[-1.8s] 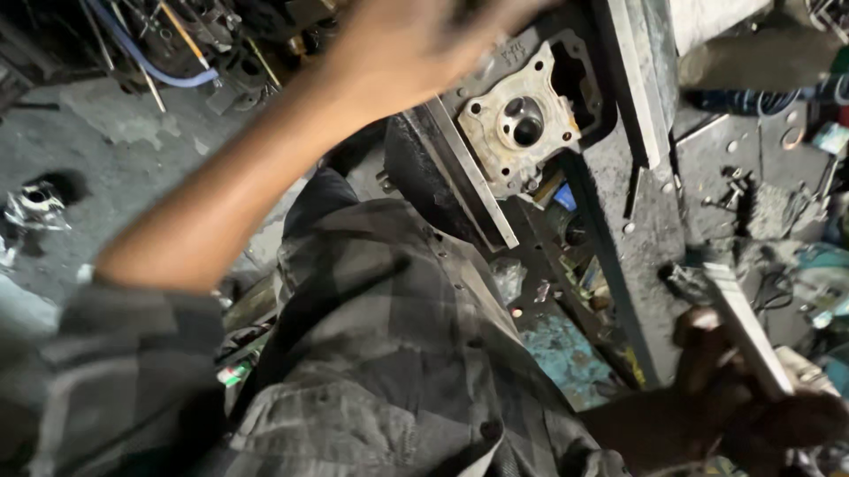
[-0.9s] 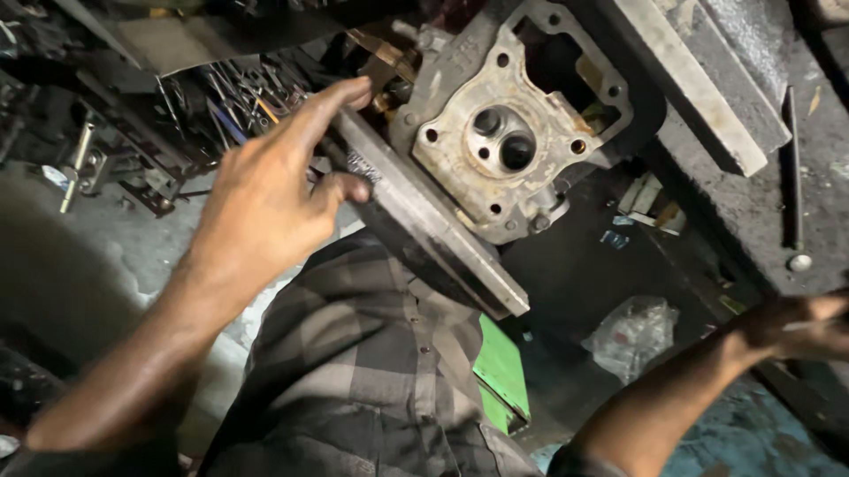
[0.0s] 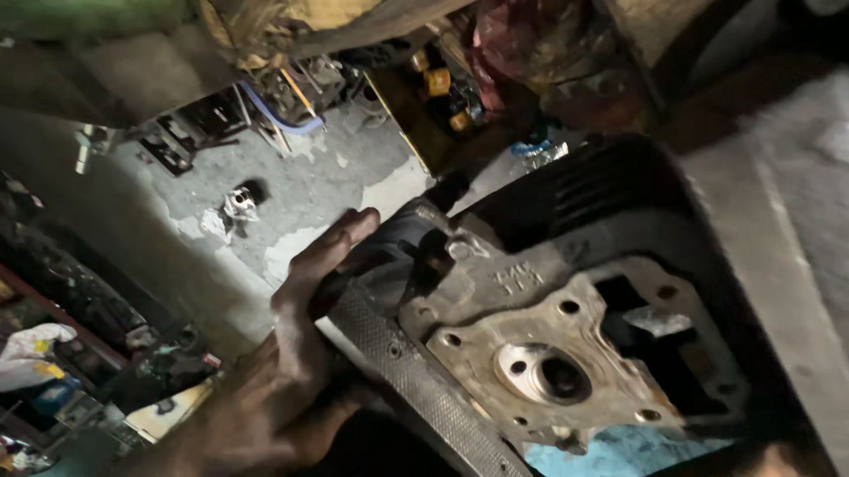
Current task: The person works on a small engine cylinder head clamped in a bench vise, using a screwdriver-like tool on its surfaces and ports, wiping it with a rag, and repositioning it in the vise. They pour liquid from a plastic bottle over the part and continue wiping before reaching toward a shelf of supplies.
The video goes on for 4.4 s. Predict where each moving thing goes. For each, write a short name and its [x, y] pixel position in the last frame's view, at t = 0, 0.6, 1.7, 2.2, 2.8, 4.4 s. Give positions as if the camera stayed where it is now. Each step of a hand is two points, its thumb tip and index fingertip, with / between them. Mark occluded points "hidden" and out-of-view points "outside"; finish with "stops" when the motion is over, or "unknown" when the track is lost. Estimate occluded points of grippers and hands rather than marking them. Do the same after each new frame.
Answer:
flat metal scraper tool: hidden [697, 420] [644, 369] outside [653, 365] outside
left hand: [384, 379]/[317, 250] [390, 366]/[336, 232] outside unknown

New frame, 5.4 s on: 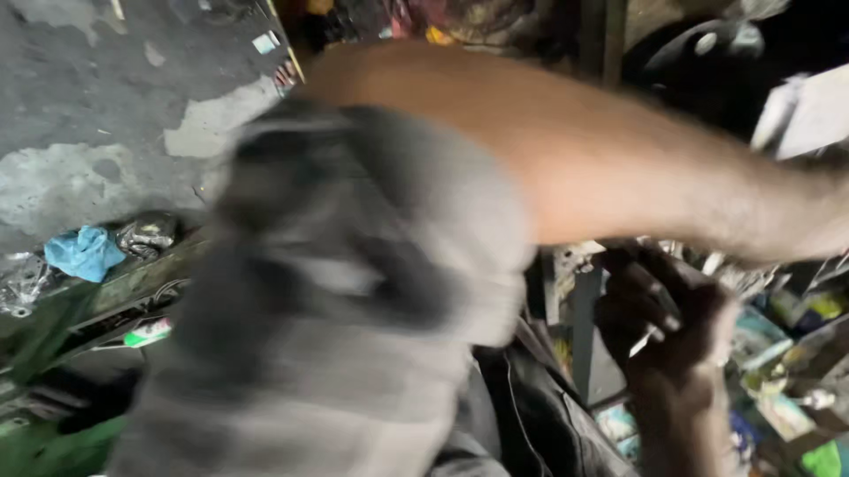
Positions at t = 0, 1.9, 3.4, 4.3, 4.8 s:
grey knitted rag: [782, 308] [782, 308] [667, 375] [662, 256] [621, 312]
left hand: [791, 237]/[829, 223] [468, 200]/[438, 125] [488, 158]/[483, 101] [372, 106]/[369, 88] [481, 68]/[488, 52]
right hand: [686, 274]/[635, 261] [625, 291]/[644, 297] [722, 387]/[747, 385] [671, 327]/[691, 328] [660, 322]/[687, 332]

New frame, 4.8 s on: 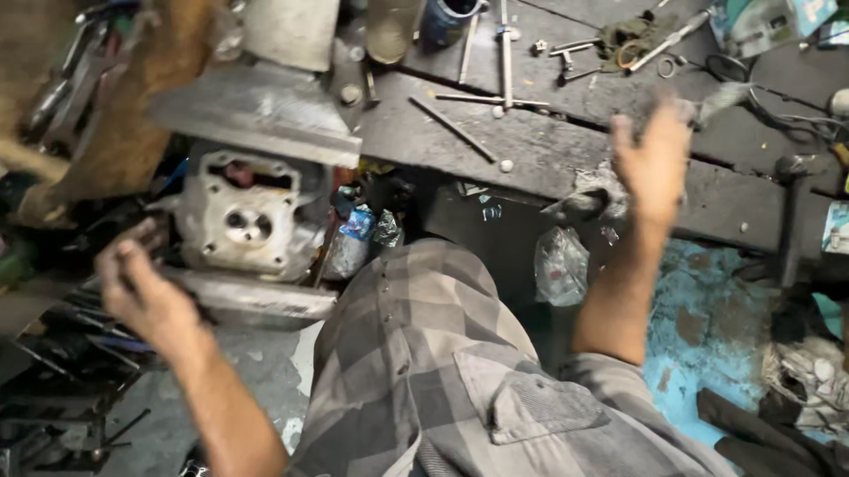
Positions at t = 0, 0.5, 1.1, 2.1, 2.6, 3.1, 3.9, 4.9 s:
steel engine valve: hidden hidden hidden [245, 188] [252, 198] [254, 209] [256, 196] [251, 195]
left hand: [129, 252]/[143, 236] [120, 269]/[113, 263] [439, 241]/[457, 230] [145, 256]/[157, 239] [195, 191]/[205, 169] [198, 192]/[216, 176] stops
right hand: [621, 128]/[659, 99] [556, 88]/[565, 80] [547, 86]/[552, 80] [247, 191]/[264, 186] [258, 206]/[268, 207] [277, 229]/[284, 217] [270, 231]/[263, 206] [283, 224]/[256, 203]

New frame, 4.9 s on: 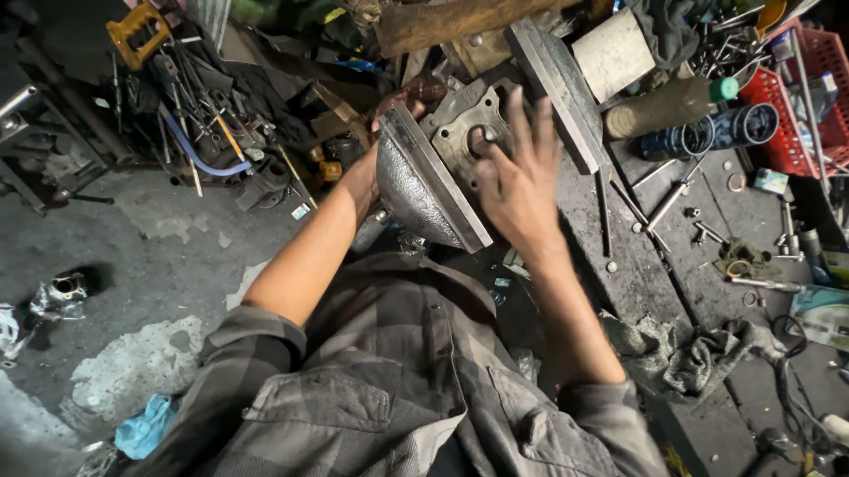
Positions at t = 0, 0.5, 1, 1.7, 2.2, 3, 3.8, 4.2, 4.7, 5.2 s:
steel engine valve: [483, 138] [483, 141] [483, 141] [479, 140] [479, 137] [491, 153] [488, 139] [483, 141] [611, 224] [702, 283]
left hand: [417, 103]/[430, 98] [426, 98]/[439, 82] [409, 99]/[428, 93] [416, 109]/[435, 107] [415, 107]/[434, 109] [411, 104]/[434, 111] [408, 100]/[431, 110] [414, 96]/[427, 116] [381, 98]/[410, 94] [347, 148]/[352, 136]
right hand: [483, 174]/[480, 145] [476, 178]/[476, 143] [469, 176]/[472, 140] [474, 170]/[486, 157] [470, 179]/[480, 149] [501, 177]/[517, 120] [497, 174]/[497, 130] [487, 165]/[486, 121] [530, 164]/[554, 122] [715, 278]/[703, 272]

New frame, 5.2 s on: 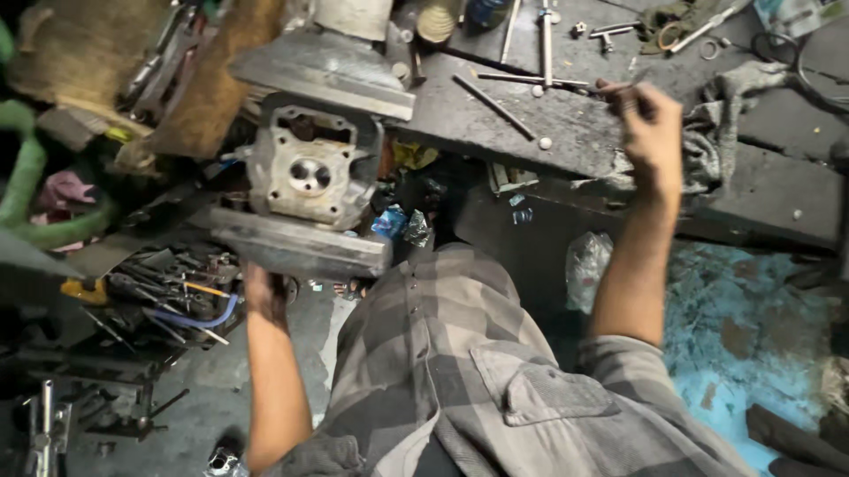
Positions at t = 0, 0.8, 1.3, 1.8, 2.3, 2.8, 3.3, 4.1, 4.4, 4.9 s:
grey knitted rag: [703, 139] [703, 139] [703, 139] [703, 139] [703, 139] [703, 139] [703, 139] [760, 152] [782, 161] [603, 204]
steel engine valve: [624, 87] outside hidden hidden hidden outside outside outside outside hidden
steel engine valve: hidden hidden hidden hidden hidden [577, 1] outside [712, 70] [731, 142] [710, 209]
left hand: [253, 240]/[257, 223] [382, 286]/[382, 292] [398, 253]/[393, 254] [474, 155]/[468, 145] [476, 151]/[473, 141] [566, 41]/[551, 8] [593, 24]/[591, 1] [682, 100]/[699, 73] [701, 158]/[724, 133] [685, 248]/[700, 239]
right hand: [629, 74]/[616, 77] outside outside outside outside outside [614, 120]/[640, 95] outside [814, 221]/[802, 171] [642, 244]/[631, 207]

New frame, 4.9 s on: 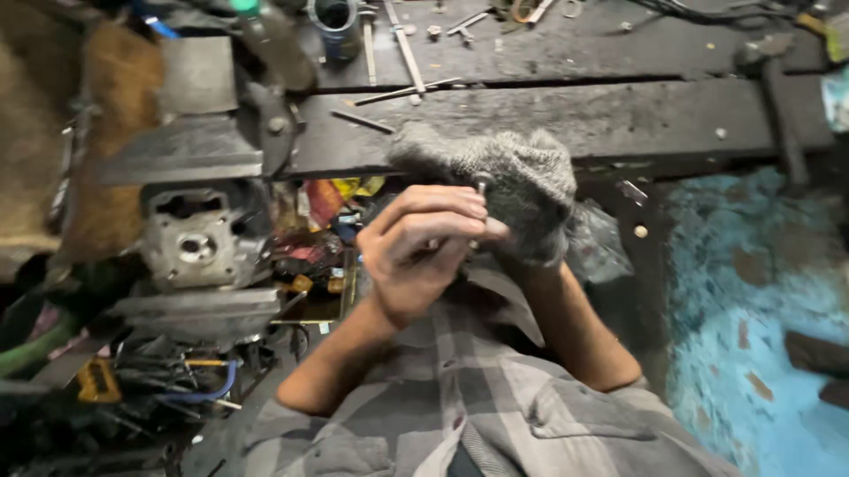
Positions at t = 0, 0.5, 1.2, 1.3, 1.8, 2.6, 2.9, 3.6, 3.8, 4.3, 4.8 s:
grey knitted rag: [511, 186] [385, 274] [557, 278] [545, 249] [472, 205] [513, 218] [466, 232] [444, 190] [425, 175] [514, 173] [525, 120]
steel engine valve: [482, 189] [463, 227] [496, 209] [498, 206] [486, 196] [474, 216] [468, 221] [452, 239] [488, 225] [462, 184] [488, 199]
left hand: [483, 229]/[474, 221] [474, 275]/[475, 269] [504, 266]/[503, 270] [509, 262]/[505, 260] [482, 261]/[497, 263] [451, 267]/[433, 256] [438, 269]/[454, 232] [413, 263]/[406, 227] [443, 253]/[433, 221] [478, 223]/[464, 169] [452, 235]/[431, 192]
right hand: [527, 220]/[512, 187] [453, 254]/[448, 244] [496, 246]/[509, 191] [502, 238]/[511, 186] [541, 211]/[490, 189] [460, 237]/[459, 196] [455, 273]/[434, 230] [466, 221]/[447, 208] [482, 202]/[484, 183] [518, 188]/[483, 164] [503, 177]/[483, 161]

